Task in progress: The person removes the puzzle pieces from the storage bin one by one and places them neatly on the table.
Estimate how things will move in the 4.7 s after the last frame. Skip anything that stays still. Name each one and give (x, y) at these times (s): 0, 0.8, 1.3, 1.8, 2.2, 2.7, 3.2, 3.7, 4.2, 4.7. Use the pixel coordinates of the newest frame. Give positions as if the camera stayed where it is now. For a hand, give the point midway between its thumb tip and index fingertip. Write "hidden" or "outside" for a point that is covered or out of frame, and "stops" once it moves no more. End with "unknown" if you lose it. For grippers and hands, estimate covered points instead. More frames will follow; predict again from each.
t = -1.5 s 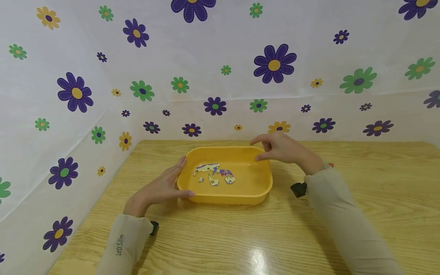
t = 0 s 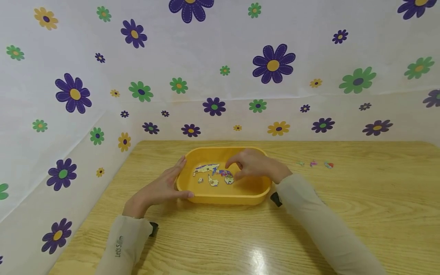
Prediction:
rounded white puzzle piece: (229, 180) (229, 182) (230, 183) (229, 183) (226, 182) (229, 174) (234, 167) (242, 162) (254, 156) (267, 155)
right hand: (231, 173) (232, 181) (232, 181) (230, 181) (228, 179) (232, 173) (238, 167) (245, 162) (256, 157) (268, 156)

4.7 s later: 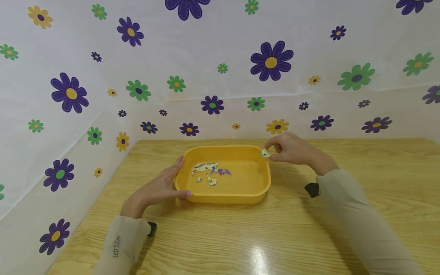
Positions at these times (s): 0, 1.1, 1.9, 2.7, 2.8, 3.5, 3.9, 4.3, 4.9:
rounded white puzzle piece: (265, 154) (298, 154) (318, 156) (343, 157) (344, 158) (338, 162) stops
right hand: (266, 154) (298, 155) (318, 157) (342, 158) (343, 159) (345, 159) (343, 159) (329, 155) (305, 148)

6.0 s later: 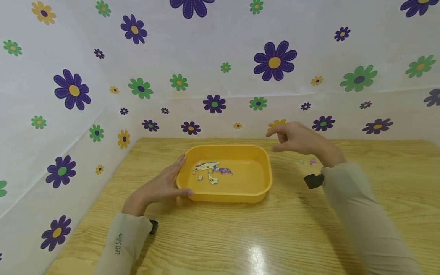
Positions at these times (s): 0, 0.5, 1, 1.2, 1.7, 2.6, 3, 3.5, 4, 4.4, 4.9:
right hand: (268, 144) (252, 144) (233, 145) (227, 147) (217, 156) (213, 176) stops

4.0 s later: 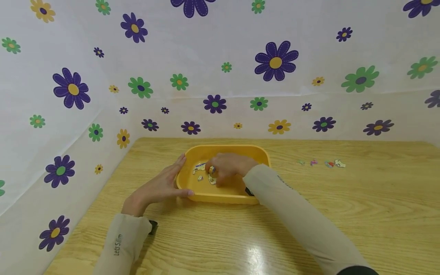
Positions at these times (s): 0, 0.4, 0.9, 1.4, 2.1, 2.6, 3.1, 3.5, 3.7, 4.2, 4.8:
white puzzle piece with narrow tip: (212, 180) (212, 180) (213, 181) (214, 182) (211, 173) (219, 159) (237, 153) (248, 152) (257, 151) (274, 150) (300, 151)
right hand: (213, 178) (212, 178) (214, 179) (215, 181) (213, 172) (221, 159) (238, 153) (248, 151) (257, 151) (274, 151) (298, 152)

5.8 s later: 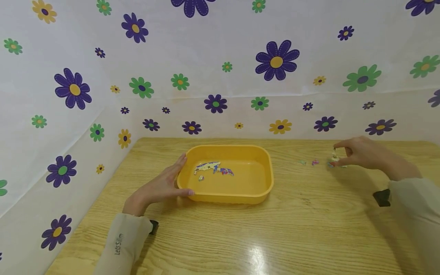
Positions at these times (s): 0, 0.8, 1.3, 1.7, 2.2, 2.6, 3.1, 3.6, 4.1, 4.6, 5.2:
white puzzle piece with narrow tip: (335, 157) (353, 163) (354, 167) stops
right hand: (331, 156) (351, 162) (355, 160) (342, 154) (316, 147) (294, 144) (270, 141) (249, 144) (230, 147) (221, 149) (215, 156)

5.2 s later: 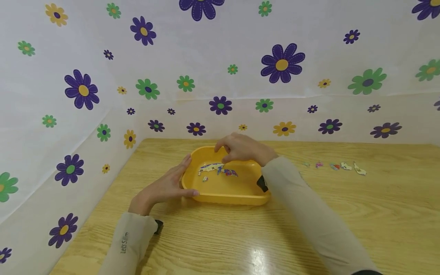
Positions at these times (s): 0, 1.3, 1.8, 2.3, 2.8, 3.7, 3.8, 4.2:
right hand: (219, 157) (206, 174) (206, 177) (208, 179) (207, 177) (206, 177) (206, 177) (207, 174)

